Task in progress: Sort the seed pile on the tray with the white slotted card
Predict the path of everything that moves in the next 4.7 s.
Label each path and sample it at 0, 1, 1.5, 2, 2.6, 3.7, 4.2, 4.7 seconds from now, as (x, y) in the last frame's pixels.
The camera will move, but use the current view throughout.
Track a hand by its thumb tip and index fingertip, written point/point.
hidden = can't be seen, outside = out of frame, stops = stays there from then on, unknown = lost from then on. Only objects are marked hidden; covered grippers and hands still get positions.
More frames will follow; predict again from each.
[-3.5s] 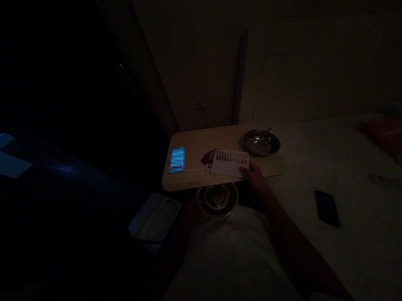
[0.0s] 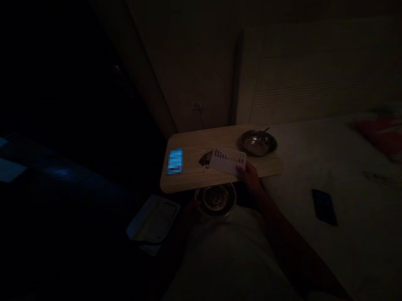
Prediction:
white slotted card: (228, 162) (222, 163) (221, 165) (221, 166) (220, 168) (222, 168) (209, 172) (225, 163)
right hand: (237, 167)/(236, 163) (232, 168)/(230, 165) (232, 169)/(230, 166) (231, 170)/(229, 167) (231, 171)/(229, 168) (233, 173)/(232, 168) (222, 174)/(220, 174) (235, 169)/(233, 166)

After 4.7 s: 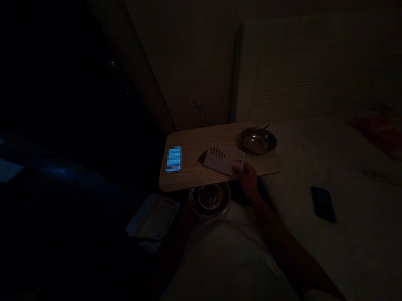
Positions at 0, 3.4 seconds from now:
white slotted card: (224, 161) (216, 180)
right hand: (234, 167)/(233, 164) (229, 179)/(225, 179)

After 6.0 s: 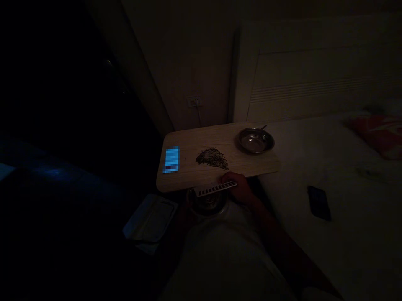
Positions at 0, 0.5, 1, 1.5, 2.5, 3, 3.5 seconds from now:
white slotted card: (215, 188) (212, 171) (215, 163) (220, 157) (212, 157) stops
left hand: (195, 201)/(198, 190) (194, 200)/(197, 190) (197, 200)/(200, 192) (199, 200)/(200, 187) (194, 193)/(198, 189) (194, 192)/(199, 187) unknown
right hand: (227, 185)/(223, 185) (222, 178)/(220, 174) (225, 169)/(222, 163) (229, 162)/(227, 159) (223, 162)/(219, 156) stops

